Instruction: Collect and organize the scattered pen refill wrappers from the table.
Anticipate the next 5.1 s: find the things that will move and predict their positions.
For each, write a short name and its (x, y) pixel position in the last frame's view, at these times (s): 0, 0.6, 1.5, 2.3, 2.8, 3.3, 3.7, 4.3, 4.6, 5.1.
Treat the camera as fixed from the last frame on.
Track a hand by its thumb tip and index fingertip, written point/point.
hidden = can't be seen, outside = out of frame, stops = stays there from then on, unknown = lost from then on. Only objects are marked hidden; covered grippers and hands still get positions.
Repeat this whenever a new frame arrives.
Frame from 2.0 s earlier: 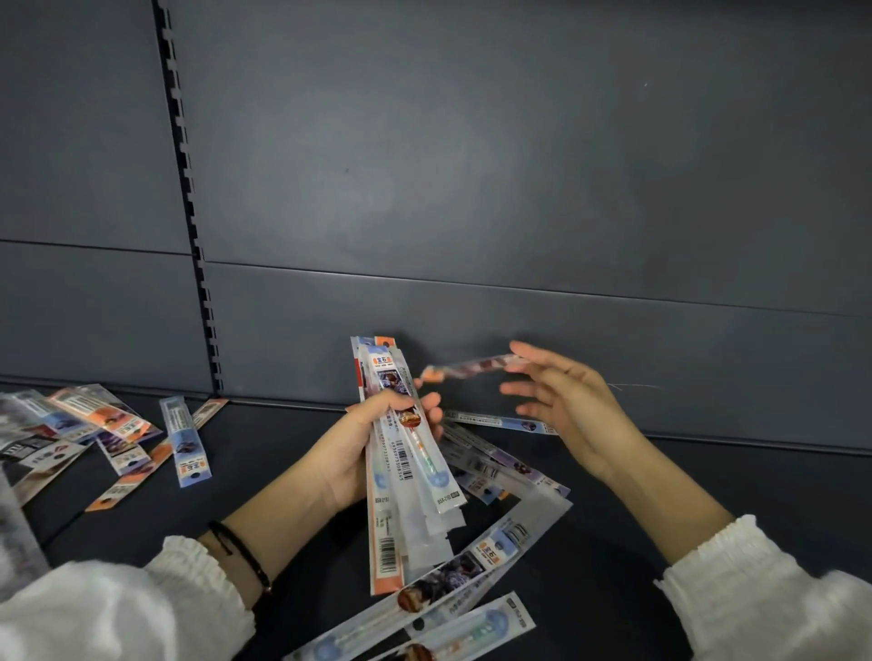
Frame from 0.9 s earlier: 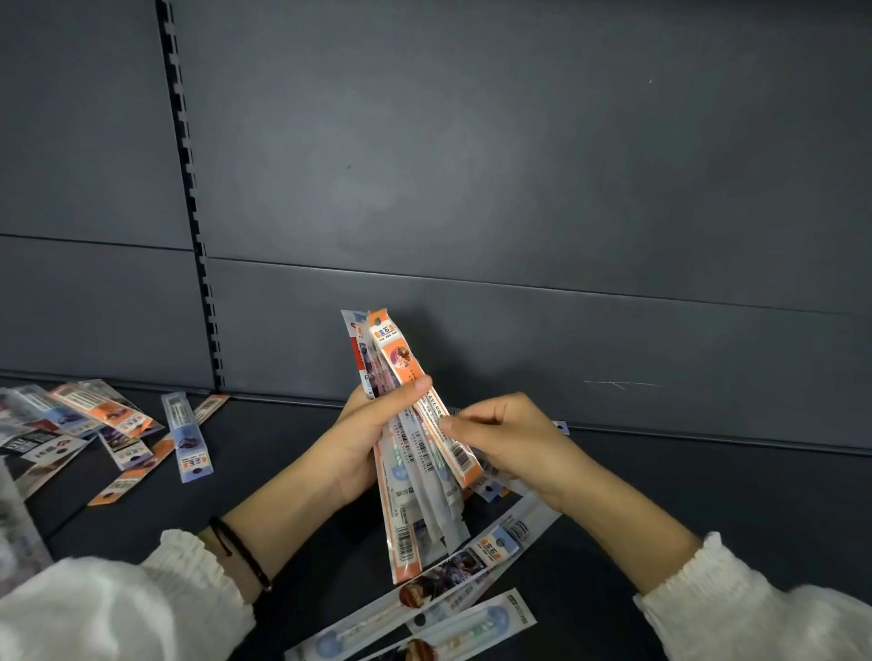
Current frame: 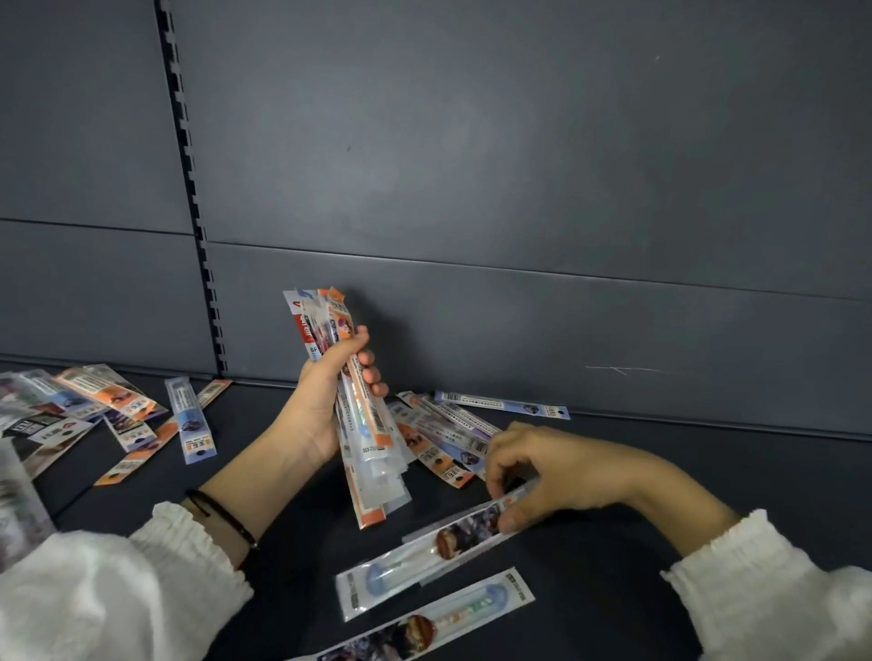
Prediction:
large bundle of refill wrappers: (354, 406) (397, 434) (398, 434) (416, 452) (365, 411) (356, 408) (348, 405) (402, 431) (382, 414) (330, 397)
blue refill wrapper: (443, 545) (517, 333) (471, 318) (464, 439) (388, 390) (373, 378) (363, 374) hidden hidden hidden
translucent barcode refill wrapper: (456, 556) (519, 394) (427, 417) hidden hidden hidden hidden hidden hidden hidden
blue refill wrapper: (416, 630) (416, 630) (416, 630) (416, 630) (416, 630) (427, 605) (468, 473) (437, 396) (406, 390) (332, 368)
left hand: (375, 334)/(368, 335) (421, 366)/(427, 352) (412, 374)/(424, 372) (459, 379)/(477, 384) (397, 354)/(392, 358) (375, 348)/(375, 355) (364, 343)/(364, 348) (423, 355)/(451, 365) (408, 340)/(402, 349) (356, 329)/(354, 327)
right hand: (496, 524)/(492, 500) (518, 379)/(513, 386) (499, 362)/(496, 358) (462, 378)/(456, 375) (461, 493)/(470, 453) (485, 568)/(458, 486) (499, 474)/(497, 466) (443, 443)/(440, 443) (461, 414)/(464, 431) (453, 426)/(460, 414)

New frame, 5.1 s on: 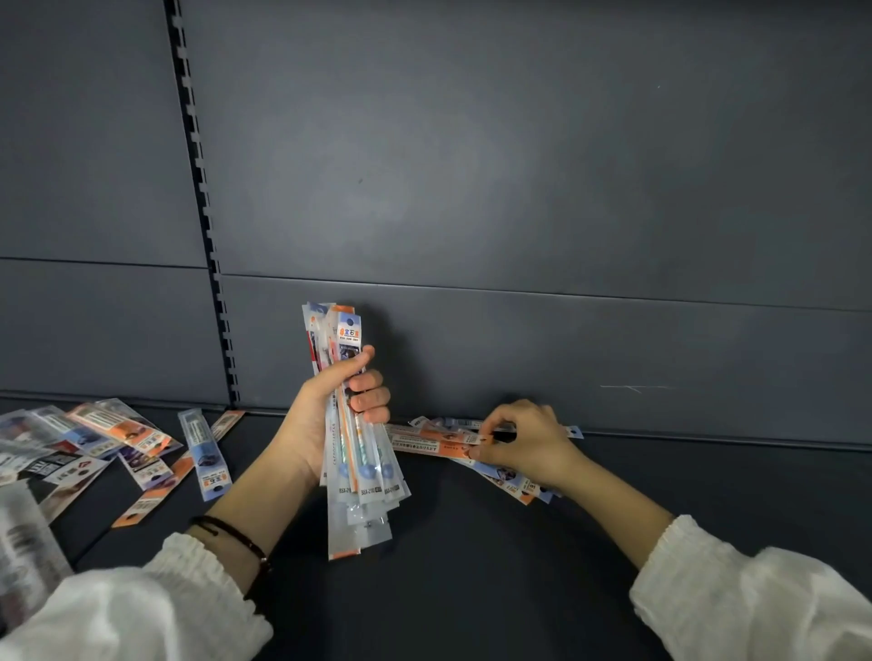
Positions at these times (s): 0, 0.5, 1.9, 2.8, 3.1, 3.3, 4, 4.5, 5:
large bundle of refill wrappers: (350, 429) (351, 429) (346, 433) (404, 452) (401, 453) (397, 452) (386, 496) (388, 484) (379, 481)
blue refill wrapper: (365, 409) (365, 413) (360, 418) (407, 425) (424, 427) (419, 423) (426, 472) hidden hidden
orange refill wrapper: (443, 436) (448, 449) (473, 365) (435, 411) (461, 395) (474, 387) (490, 375) (498, 370) (456, 449)
orange refill wrapper: (429, 448) (429, 448) (478, 380) (431, 414) (430, 387) (445, 374) (456, 429) (422, 417) (430, 408)
left hand: (375, 360)/(371, 356) (375, 359)/(367, 355) (369, 368)/(362, 374) (422, 389)/(429, 376) (421, 392)/(424, 383) (418, 390)/(435, 376) (446, 411)/(477, 435) (435, 428)/(428, 420) (431, 388)/(443, 424)
right hand: (470, 452)/(477, 438) (481, 433)/(471, 432) (509, 382)/(500, 392) (427, 439)/(436, 430) (461, 420)/(460, 417) (470, 412)/(467, 410) (494, 401)/(480, 393) (503, 379)/(508, 345) (483, 453)/(471, 439)

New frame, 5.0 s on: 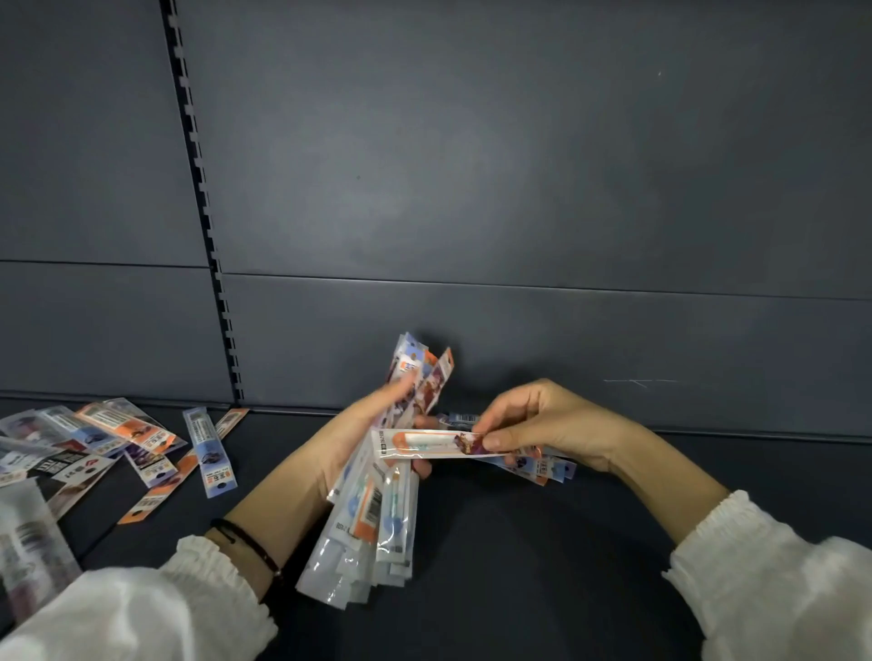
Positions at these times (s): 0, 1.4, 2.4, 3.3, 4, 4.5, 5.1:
large bundle of refill wrappers: (379, 477) (407, 411) (374, 406) (405, 422) (411, 431) (406, 427) (368, 406)
orange refill wrapper: (456, 444) (425, 353) (384, 365) hidden hidden hidden hidden
red-label clear refill wrapper: hidden hidden (485, 439) (447, 398) (468, 500) (491, 532) (491, 532)
purple refill wrapper: hidden hidden hidden (461, 365) (468, 377) (477, 356) (455, 361)
left hand: (429, 383)/(444, 419) (457, 408)/(448, 343) (402, 405)/(414, 360) (442, 394)/(448, 376) (434, 394)/(450, 393) (425, 381)/(440, 386) (386, 363)/(404, 369)
right hand: (484, 448)/(472, 435) (432, 311)/(424, 276) (501, 453)/(494, 428) (448, 392)/(444, 377) (450, 364)/(450, 370) (467, 352)/(461, 355) (423, 380)/(409, 394)

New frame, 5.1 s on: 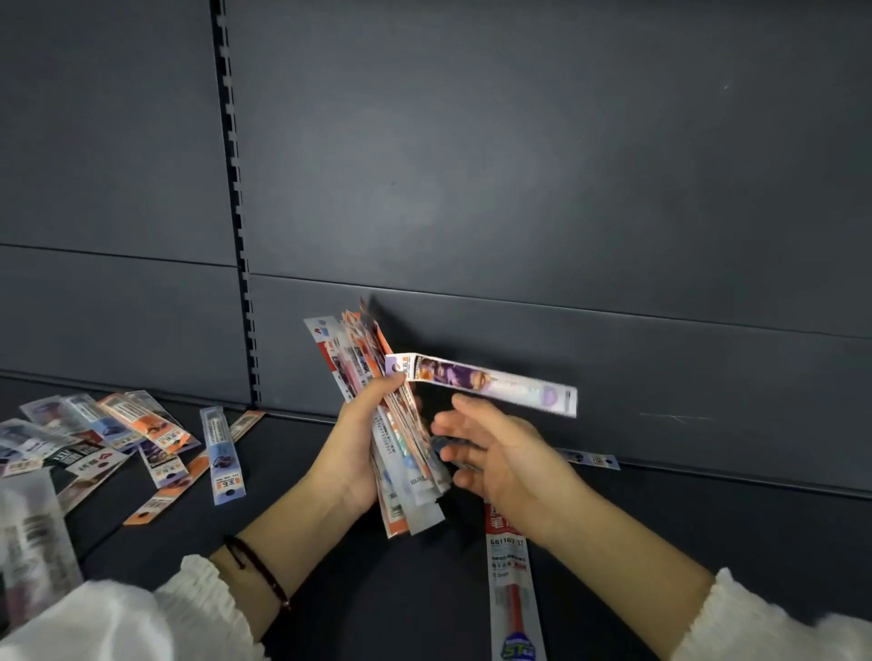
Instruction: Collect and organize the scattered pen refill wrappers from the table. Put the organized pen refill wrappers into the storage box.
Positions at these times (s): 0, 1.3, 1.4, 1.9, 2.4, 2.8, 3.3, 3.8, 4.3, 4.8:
large bundle of refill wrappers: (386, 423) (393, 428) (391, 427) (413, 444) (434, 458) (451, 443) (432, 425) (336, 468) (363, 485) (323, 515)
red-label clear refill wrapper: (512, 586) (513, 597) (537, 589) (497, 425) (469, 428) (480, 439) (466, 421) (341, 493) (385, 499) (470, 536)
purple refill wrapper: (481, 382) (388, 402) (391, 399) (425, 421) (436, 441) (447, 444) (430, 422) hidden hidden hidden
small bunch of refill wrappers: (542, 498) (542, 498) (542, 498) (542, 498) (542, 498) (542, 498) (542, 498) (542, 498) (542, 498) (486, 486)
left hand: (408, 379)/(426, 386) (427, 391)/(417, 388) (424, 377)/(414, 383) (450, 403)/(460, 410) (482, 457)/(489, 416) (482, 474)/(487, 419) (463, 463)/(461, 428) (375, 469)/(348, 381) (412, 456)/(338, 393) (427, 413)/(414, 379)
right hand: (446, 402)/(430, 415) (478, 524)/(529, 521) (482, 528)/(521, 514) (511, 366)/(496, 367) (472, 377)/(476, 377) (452, 366)/(487, 275) (486, 348)/(489, 314) (498, 420)/(484, 401) (542, 464)/(545, 441) (518, 480)/(550, 435)

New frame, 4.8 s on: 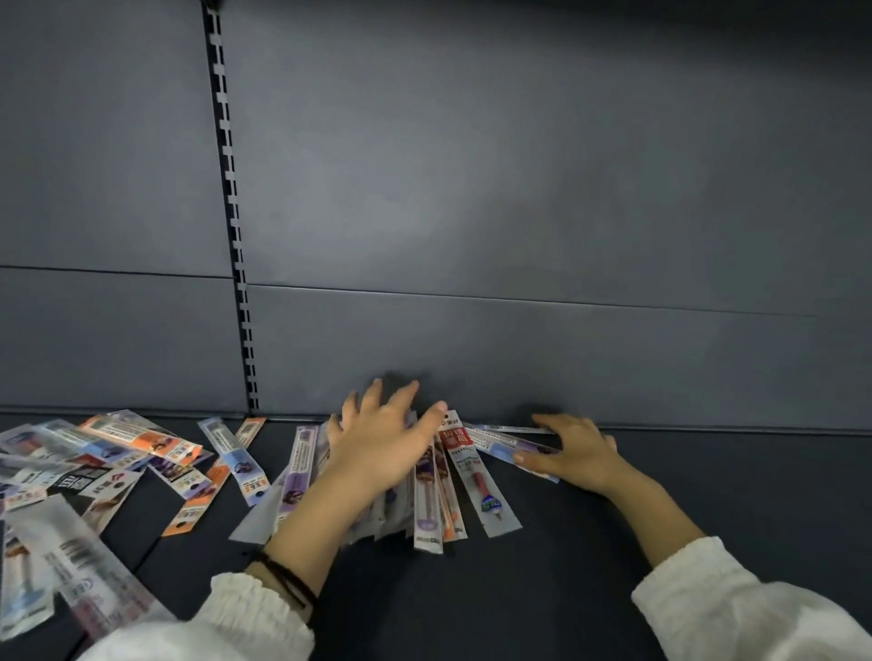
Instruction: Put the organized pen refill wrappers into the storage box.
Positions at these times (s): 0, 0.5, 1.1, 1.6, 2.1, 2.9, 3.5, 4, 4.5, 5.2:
large bundle of refill wrappers: (375, 493) (365, 471) (365, 471) (365, 471) (365, 471) (365, 471) (365, 471) (365, 471) (365, 471) (404, 480)
red-label clear refill wrapper: (477, 474) (477, 474) (477, 474) (477, 474) (477, 474) (477, 474) (477, 474) (477, 474) (500, 496) (496, 496)
small bunch of refill wrappers: (511, 450) (544, 444) (565, 396) (519, 393) (490, 415) (540, 418) (527, 372) (476, 392) (416, 429) (456, 469)
blue refill wrapper: (525, 431) (561, 421) (608, 409) (554, 431) (553, 419) (528, 427) (553, 361) (459, 400) hidden hidden
left hand: (441, 400)/(418, 372) (497, 423)/(504, 389) (472, 404)/(484, 378) (501, 391)/(511, 391) (469, 399)/(484, 391) (533, 414)/(554, 401) (468, 381)/(509, 384) (466, 371)/(466, 347) (418, 409)/(411, 406) (403, 430)/(365, 417)
right hand: (513, 450)/(531, 410) (561, 451)/(561, 442) (589, 414)/(606, 423) (531, 426)/(511, 418) (548, 388)/(527, 402) (535, 391)/(539, 385) (575, 379)/(571, 380) (498, 420)/(504, 427) (519, 429)/(515, 430) (506, 401)/(493, 397)

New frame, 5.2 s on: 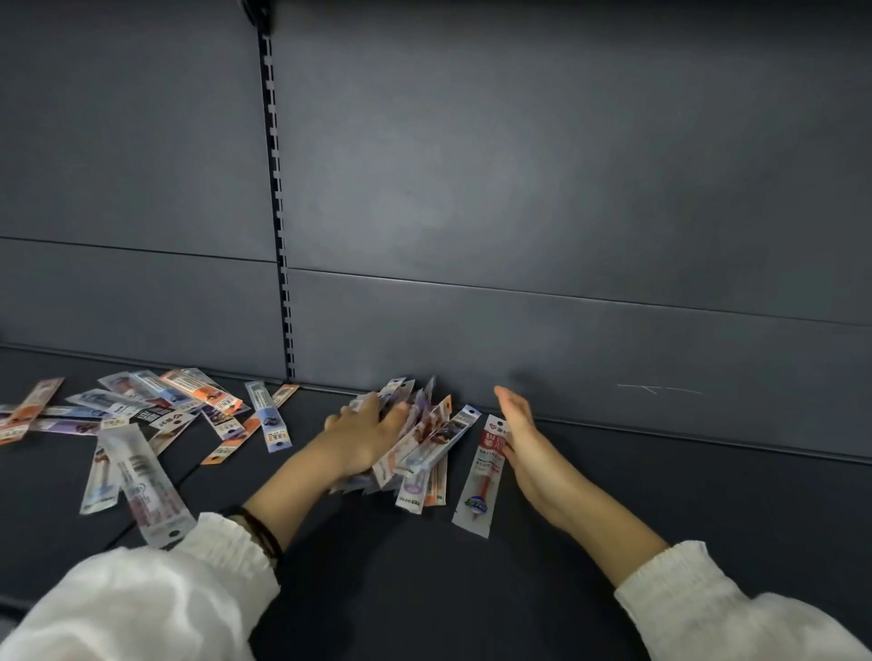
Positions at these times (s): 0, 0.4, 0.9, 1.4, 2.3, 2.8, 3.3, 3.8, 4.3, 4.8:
large bundle of refill wrappers: (395, 447) (449, 456) (427, 457) (464, 458) stops
orange and purple wrapper pair: (203, 390) (203, 390) (203, 390) (215, 394) (236, 401) (208, 350) (206, 374) (199, 373) (172, 361) (170, 369)
purple refill wrapper: hidden hidden hidden hidden hidden (201, 407) (207, 393) (141, 340) (123, 350) (158, 363)
blue refill wrapper: (268, 416) (268, 416) (268, 416) (268, 416) (268, 416) (268, 416) (265, 424) (181, 418) (184, 432) (244, 413)
left hand: (404, 405)/(378, 392) (446, 411)/(435, 386) (284, 426)/(294, 407) (101, 399)/(126, 391) (178, 396)/(206, 363) (142, 331)/(156, 329) (155, 351)/(175, 351) (139, 329)/(176, 346) (139, 337)/(142, 338) (115, 322)/(144, 345)
right hand: (500, 387)/(495, 384) (466, 388)/(456, 407) (358, 435)/(355, 400) (159, 411)/(189, 392) (192, 397)/(188, 389) (194, 375)/(223, 370) (233, 413)/(241, 393) (151, 383)/(167, 376) (149, 389)/(168, 372) (198, 373)/(214, 378)

